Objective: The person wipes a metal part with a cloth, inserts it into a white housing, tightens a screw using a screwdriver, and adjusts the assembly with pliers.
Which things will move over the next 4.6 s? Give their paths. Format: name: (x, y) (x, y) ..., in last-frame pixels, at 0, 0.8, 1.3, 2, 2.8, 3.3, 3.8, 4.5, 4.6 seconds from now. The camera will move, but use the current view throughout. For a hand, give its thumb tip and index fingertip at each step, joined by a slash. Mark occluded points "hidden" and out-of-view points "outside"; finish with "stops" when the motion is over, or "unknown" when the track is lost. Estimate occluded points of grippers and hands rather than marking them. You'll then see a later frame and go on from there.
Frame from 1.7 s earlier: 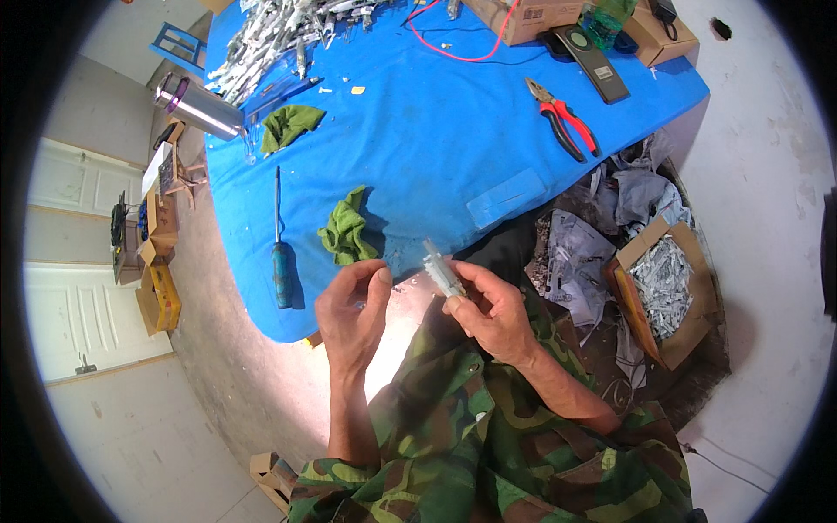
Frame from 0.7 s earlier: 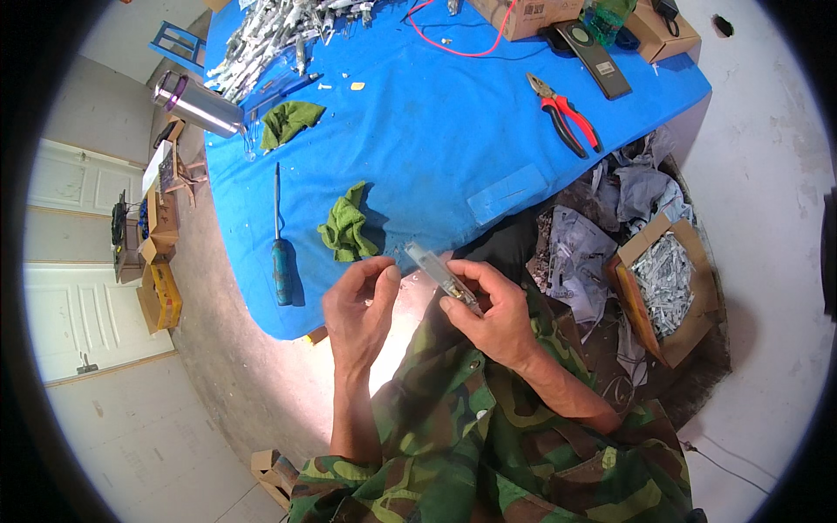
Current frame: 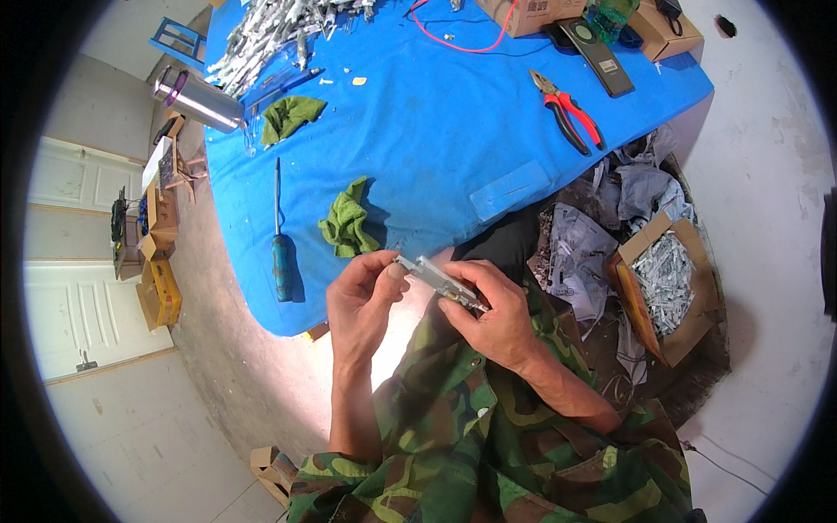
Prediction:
gray-white plastic and metal motor assembly: (441, 282) (449, 281) (465, 264) (445, 258) (447, 252) stops
teal-handled screwdriver: (279, 242) (279, 242) (279, 242) (274, 254) (313, 292) (305, 266) (326, 304) (336, 321) (337, 321)
left hand: (397, 267)/(396, 257) (400, 266)/(402, 257) (329, 255)/(321, 248) (277, 277)/(266, 273) (306, 321)/(290, 296) (301, 293)/(291, 277) (311, 333)/(299, 307) (319, 352)/(318, 327) (321, 351)/(324, 331)
right hand: (446, 299)/(450, 267) (452, 296)/(455, 263) (457, 284)/(464, 260) (447, 279)/(440, 267) (452, 269)/(446, 265) stops

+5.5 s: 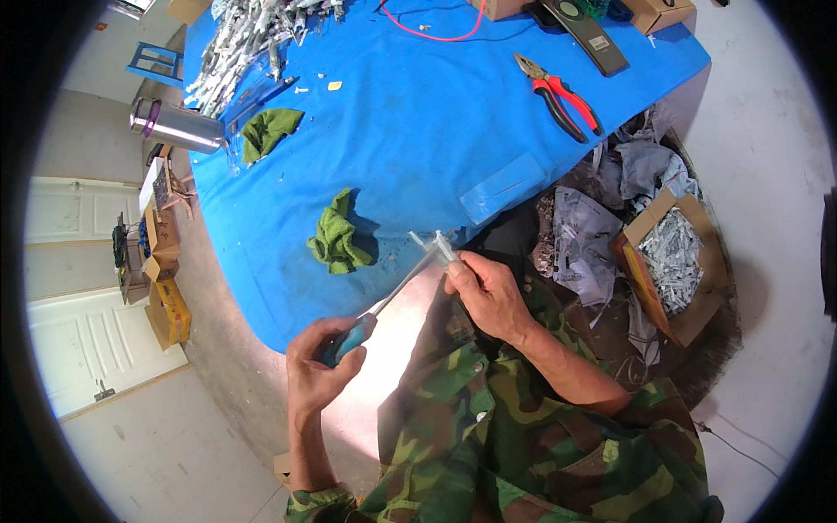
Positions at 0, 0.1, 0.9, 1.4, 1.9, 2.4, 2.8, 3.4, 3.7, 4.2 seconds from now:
gray-white plastic and metal motor assembly: (445, 251) (444, 252) (448, 258) (462, 250) (471, 228) (440, 267) (434, 291) (445, 292) stops
teal-handled screwdriver: (366, 322) (366, 318) (414, 334) (375, 331) (262, 294) (262, 260) (275, 255) stops
left hand: (361, 349)/(348, 324) (362, 344)/(350, 319) (414, 368)/(399, 342) (358, 363)/(351, 340) (260, 320)/(245, 300) (270, 277)/(252, 263) (399, 278)/(398, 266) (408, 277)/(418, 290) (414, 283)/(420, 295) (418, 291)/(421, 296)
right hand: (453, 267)/(452, 280) (452, 267)/(451, 276) (451, 268)/(453, 254) (451, 268)/(448, 262) (465, 243)/(459, 242) (439, 283)/(433, 278) (436, 308)/(433, 288) (447, 304)/(443, 285) (446, 305)/(449, 277) (448, 306)/(455, 293)

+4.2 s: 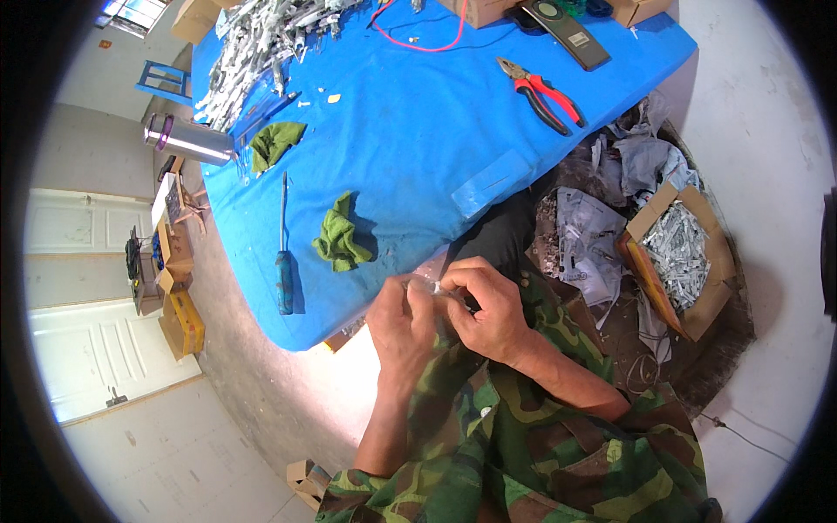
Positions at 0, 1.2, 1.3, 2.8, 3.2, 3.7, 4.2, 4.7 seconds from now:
gray-white plastic and metal motor assembly: (438, 289) (414, 294) (417, 293) (427, 261) (448, 233) (453, 229) (419, 236) (414, 243)
crumpled green cloth: (340, 235) (340, 235) (340, 235) (340, 235) (344, 232) (349, 284) (358, 272) (256, 318)
small gray-white plastic piece: hidden (614, 247) (639, 251) hidden hidden hidden hidden hidden
left hand: (415, 285)/(419, 290) (365, 274)/(384, 266) (362, 275)/(381, 267) (334, 260)/(323, 248) (344, 248)/(335, 228) (354, 312)/(350, 294) (360, 296)/(349, 279) (262, 324)/(253, 316)
right hand: (443, 298)/(448, 283) (627, 237)/(618, 235) (644, 245)/(633, 243) (451, 281)/(437, 290) (466, 257)/(450, 263) (470, 254)/(454, 259) (440, 255)/(428, 265) (433, 262)/(423, 270)

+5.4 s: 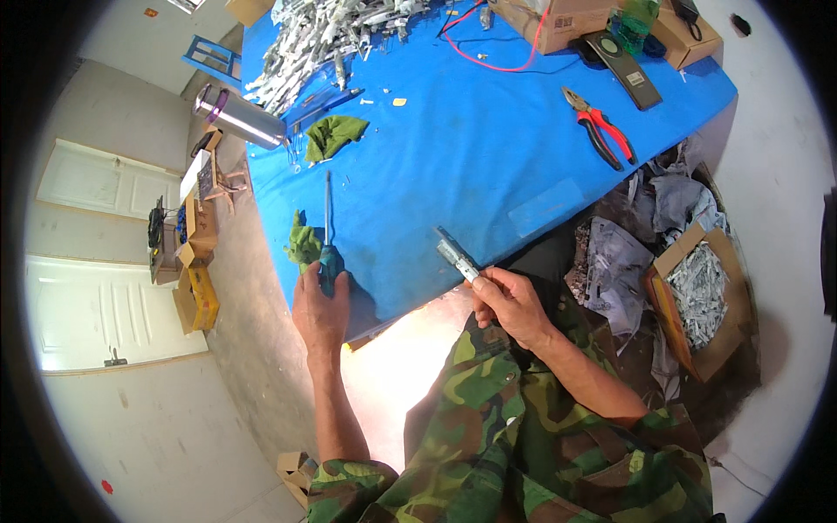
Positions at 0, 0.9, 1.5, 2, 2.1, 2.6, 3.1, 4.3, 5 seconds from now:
teal-handled screwdriver: (328, 252) (355, 327) (357, 333) stops
left hand: (340, 277)/(318, 266) (338, 359)/(334, 333) (337, 365)/(334, 341) (337, 369)/(334, 344) (337, 371)/(334, 345) (335, 373)/(334, 348) (335, 370)/(333, 346) (347, 370)/(339, 345) (348, 360)/(339, 339)
right hand: (477, 281)/(466, 289) (476, 273)/(468, 291) (468, 291)/(467, 287) (465, 301)/(468, 287) (463, 298)/(466, 291) (463, 285)/(468, 302) stops

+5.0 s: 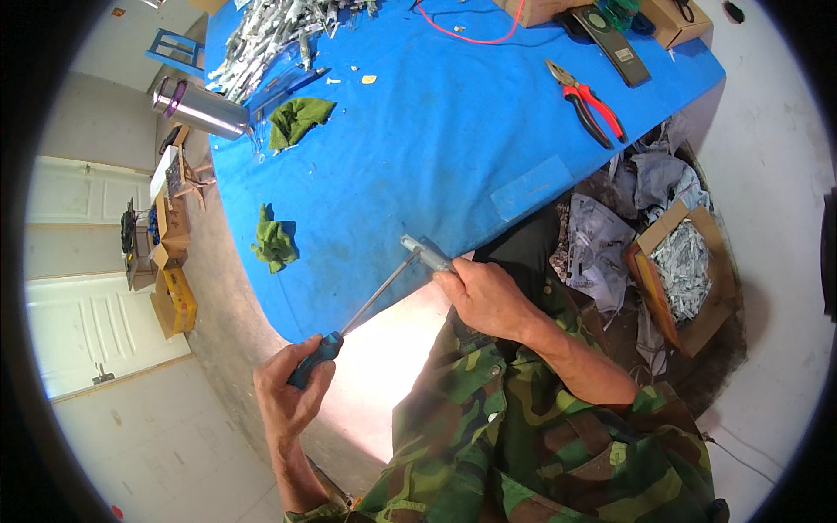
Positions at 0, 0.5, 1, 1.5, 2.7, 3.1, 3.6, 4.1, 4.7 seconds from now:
teal-handled screwdriver: (335, 340) (334, 337) (340, 346) (351, 352) (350, 347) (338, 339) (351, 352) (330, 336) (343, 348)
left hand: (328, 363)/(316, 342) (320, 351)/(322, 335) (330, 373)/(321, 348) (341, 381)/(333, 357) (341, 377)/(334, 350) (331, 366)/(319, 343) (345, 380)/(333, 354) (318, 360)/(311, 337) (336, 374)/(324, 348)
right hand: (438, 275)/(454, 287) (439, 275)/(457, 288) (440, 273)/(458, 284) (439, 273)/(456, 289) (440, 277)/(455, 285) (436, 275)/(455, 286) (434, 279)/(456, 284) (433, 279)/(455, 283) (437, 270)/(437, 295)

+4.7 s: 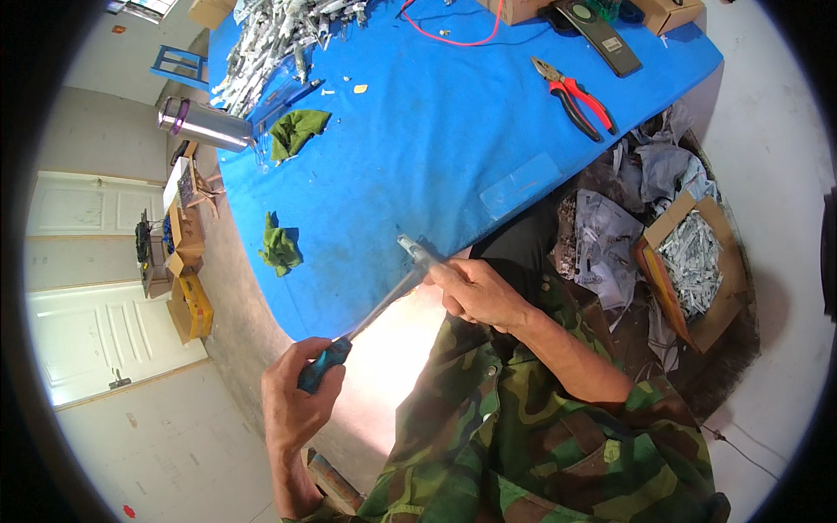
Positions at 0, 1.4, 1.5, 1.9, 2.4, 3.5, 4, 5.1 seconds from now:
left hand: (335, 369)/(324, 345) (340, 374)/(335, 344) (340, 375)/(337, 345) (339, 376)/(336, 347) (338, 364)/(334, 337) stops
right hand: (431, 269)/(433, 293) (428, 284)/(444, 291) (427, 285)/(445, 291) (428, 283)/(442, 285) (427, 284)/(445, 290) (435, 280)/(452, 286) (434, 283)/(453, 290) (438, 281)/(457, 283)

